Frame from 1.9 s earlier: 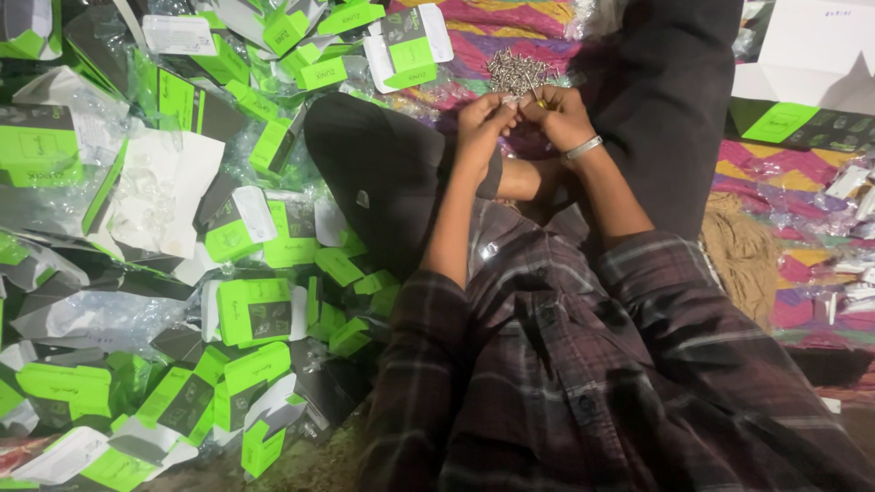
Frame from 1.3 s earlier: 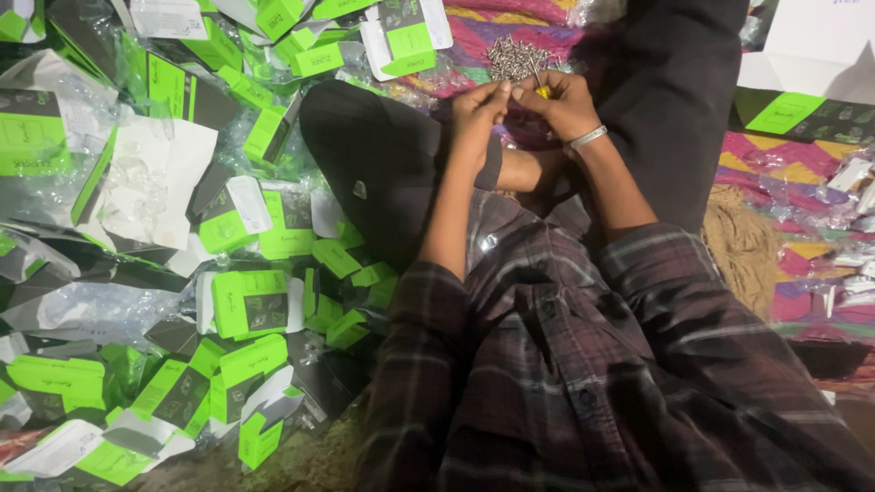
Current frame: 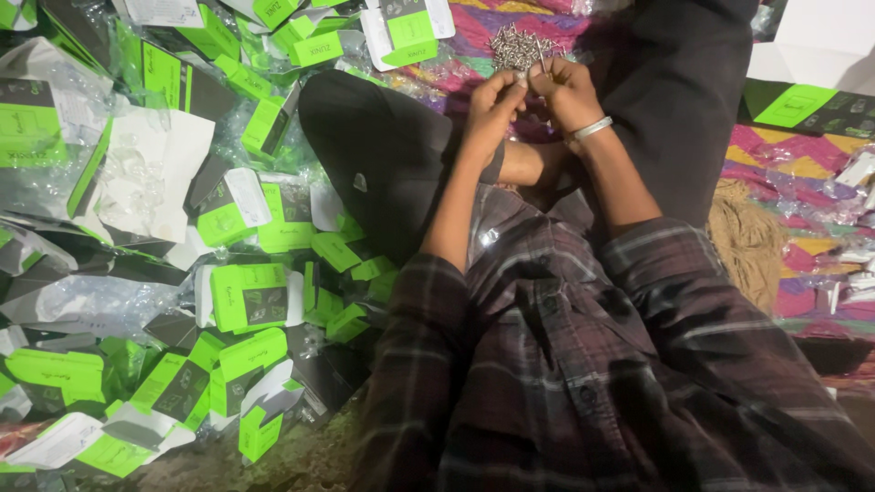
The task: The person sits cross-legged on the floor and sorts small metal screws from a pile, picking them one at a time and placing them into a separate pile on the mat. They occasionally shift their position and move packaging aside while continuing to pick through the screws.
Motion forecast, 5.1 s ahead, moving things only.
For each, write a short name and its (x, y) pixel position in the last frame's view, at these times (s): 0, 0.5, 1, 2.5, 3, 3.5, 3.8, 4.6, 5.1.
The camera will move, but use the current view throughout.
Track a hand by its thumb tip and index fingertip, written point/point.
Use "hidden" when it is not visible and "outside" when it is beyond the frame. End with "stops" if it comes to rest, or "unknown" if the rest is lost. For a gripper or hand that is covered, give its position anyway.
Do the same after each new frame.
yellow-handled screwdriver: (544, 70) (547, 78) (549, 79) (551, 90) (558, 80) (541, 102) (536, 103) (540, 94) (543, 88)
left hand: (530, 80)/(534, 75) (537, 89)/(537, 82) (531, 93)/(531, 87) (538, 87)/(535, 79) (529, 85)/(532, 76) (516, 76)/(521, 68) (519, 82)/(522, 72) (511, 80)/(505, 54) (521, 76)/(526, 71)
right hand: (523, 60)/(528, 75) (526, 75)/(529, 88) (528, 73)/(527, 81) (528, 80)/(540, 79) (539, 73)/(538, 73) (536, 105)/(528, 94) (527, 107)/(518, 97) (515, 67)/(514, 75) (502, 76)/(507, 79)

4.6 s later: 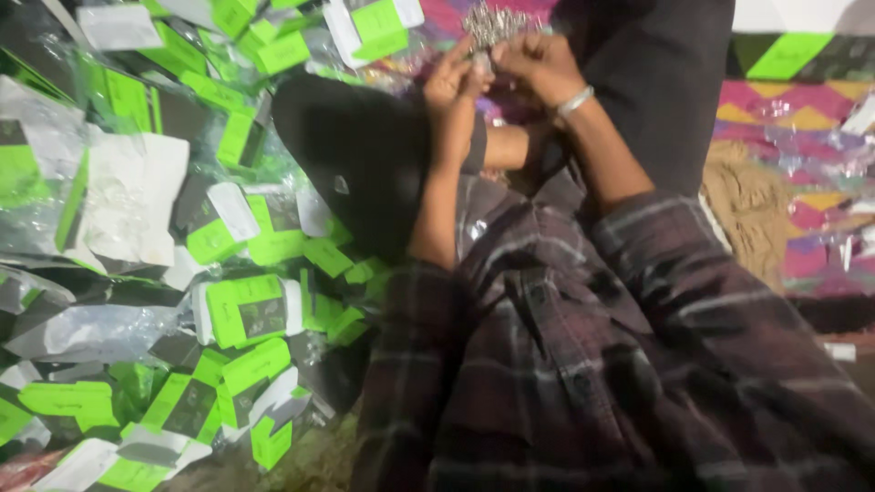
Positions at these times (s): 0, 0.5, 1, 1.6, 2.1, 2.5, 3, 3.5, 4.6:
yellow-handled screwdriver: (513, 69) (515, 62) (520, 47) (544, 43) (540, 43) (539, 45) hidden hidden (510, 40)
small clear plastic part: (481, 61) (490, 60) (493, 47) (480, 51) (474, 46) (466, 44) hidden hidden hidden
small clear plastic part: hidden hidden hidden hidden hidden hidden hidden (414, 67) (490, 61)
left hand: (482, 58)/(474, 31) (492, 53)/(497, 47) (482, 5)/(492, 21) (481, 16)/(482, 15) (484, 32)/(487, 28) (468, 25)/(470, 5) (205, 189)/(182, 171) (420, 55)/(420, 54) (494, 59)/(499, 59)
right hand: (483, 44)/(483, 52) (471, 55)/(477, 57) (479, 18)/(479, 30) (497, 5)/(501, 11) (499, 8)/(503, 13) (498, 4)/(503, 10) (435, 131)/(425, 123) (474, 79)/(480, 73) (487, 25)/(490, 58)

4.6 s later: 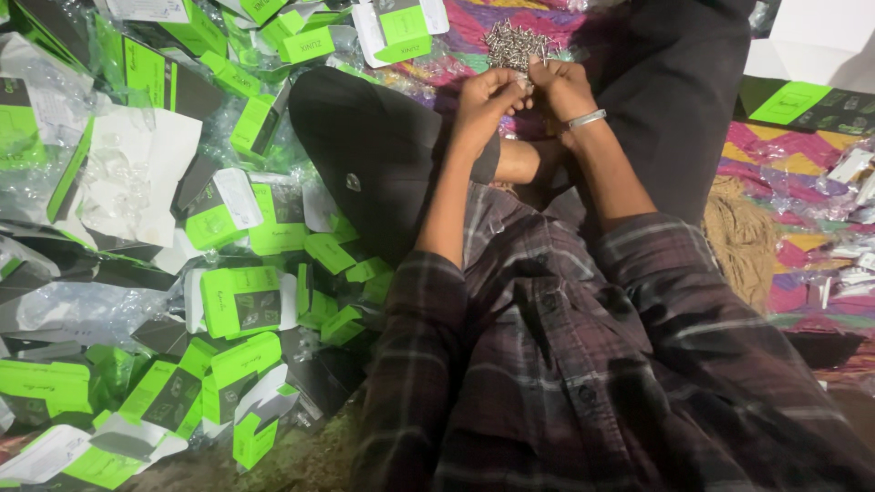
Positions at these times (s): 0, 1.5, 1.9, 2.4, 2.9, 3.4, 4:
yellow-handled screwdriver: (544, 64) (524, 99) (530, 94) (539, 86) (537, 83) (535, 80) (542, 77)
small clear plastic part: (522, 82) (503, 84) (506, 75) (508, 76) (532, 135) (510, 69) (514, 73)
left hand: (526, 81)/(529, 81) (502, 78)/(505, 67) (516, 80)/(518, 65) (510, 69)/(516, 72) (533, 126)/(542, 124) (510, 69)/(516, 46) (517, 64)/(528, 79)
right hand: (524, 48)/(523, 79) (506, 94)/(503, 82) (518, 48)/(513, 59) (500, 64)/(503, 70) (552, 24)/(546, 34) (500, 60)/(501, 70) (511, 57)/(507, 67)

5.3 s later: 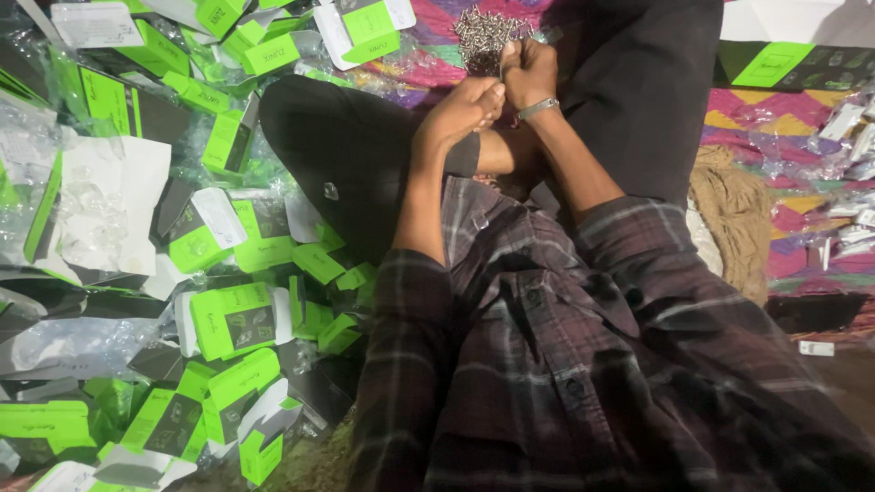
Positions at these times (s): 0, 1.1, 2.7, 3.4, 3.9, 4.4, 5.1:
yellow-handled screwdriver: (525, 55) (507, 59) hidden hidden hidden (504, 65) (507, 57)
small clear plastic part: (499, 85) (476, 62) (409, 54) hidden hidden hidden hidden
left hand: (513, 85)/(502, 104) (480, 55)/(484, 60) (407, 44)/(422, 52) (260, 113)/(210, 170) (360, 80)/(354, 78) (474, 55)/(488, 61) (481, 56)/(480, 44)
right hand: (492, 12)/(494, 42) (467, 43)/(462, 51) unknown

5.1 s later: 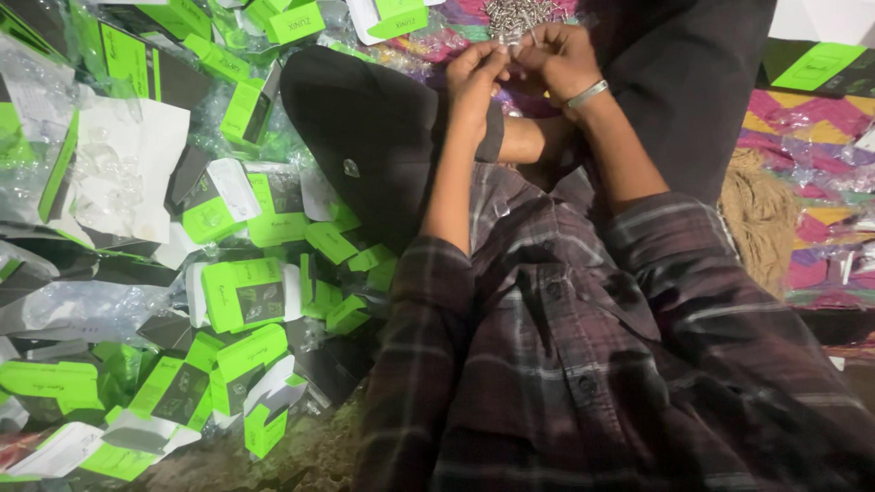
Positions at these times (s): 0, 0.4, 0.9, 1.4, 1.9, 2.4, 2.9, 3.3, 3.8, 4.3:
yellow-handled screwdriver: (540, 42) (544, 48) (512, 71) (506, 71) (521, 61) (539, 49) (584, 14) (594, 11) (589, 17) hidden
small clear plastic part: (513, 51) (521, 71) (488, 57) (489, 56) (516, 64) (504, 40) (510, 45) (504, 13) (493, 12) hidden
left hand: (511, 40)/(511, 28) (523, 59)/(527, 53) (489, 34)/(492, 31) (491, 32)/(500, 34) (509, 49)/(513, 43) (511, 37)/(521, 48) (520, 45)/(525, 41) (513, 15)/outside outside (226, 123)/(210, 112)
right hand: (504, 42)/(505, 41) (521, 55)/(525, 52) (504, 70)/(504, 71) (495, 65)/(500, 78) (495, 42)/(501, 44) (494, 22)/(483, 17) outside outside outside (480, 76)/(470, 67)

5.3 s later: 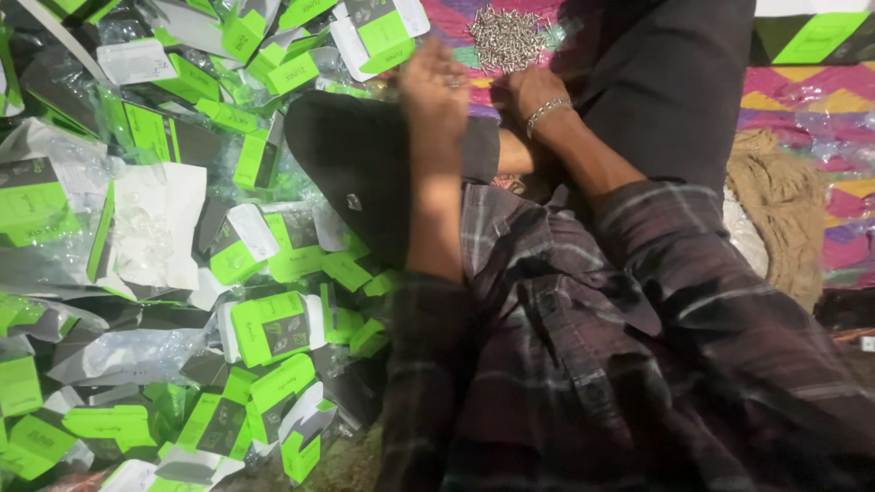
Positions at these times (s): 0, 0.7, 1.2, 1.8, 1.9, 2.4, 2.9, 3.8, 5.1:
yellow-handled screwdriver: hidden (514, 70) (528, 54) (533, 44) (534, 44) (535, 47) (519, 54) (498, 72) hidden
small clear plastic part: (453, 81) (481, 70) (496, 53) (502, 56) (501, 54) (501, 49) (494, 46) (473, 59) (488, 46)
left hand: (421, 38)/(431, 31) (476, 54)/(462, 11) (495, 45)/(500, 28) (503, 42)/(510, 39) (501, 42)/(505, 36) (506, 46)/(507, 35) (504, 52)/(503, 27) (478, 41)/(487, 44) (495, 51)/(501, 45)
right hand: (508, 90)/(511, 81) (469, 67)/(474, 68) (481, 44)/(485, 53) (493, 27)/(497, 34) (493, 22)/(497, 31) (480, 21)/(492, 37) (497, 51)/(497, 43) (489, 69)/(482, 63) (494, 2)/(493, 40)

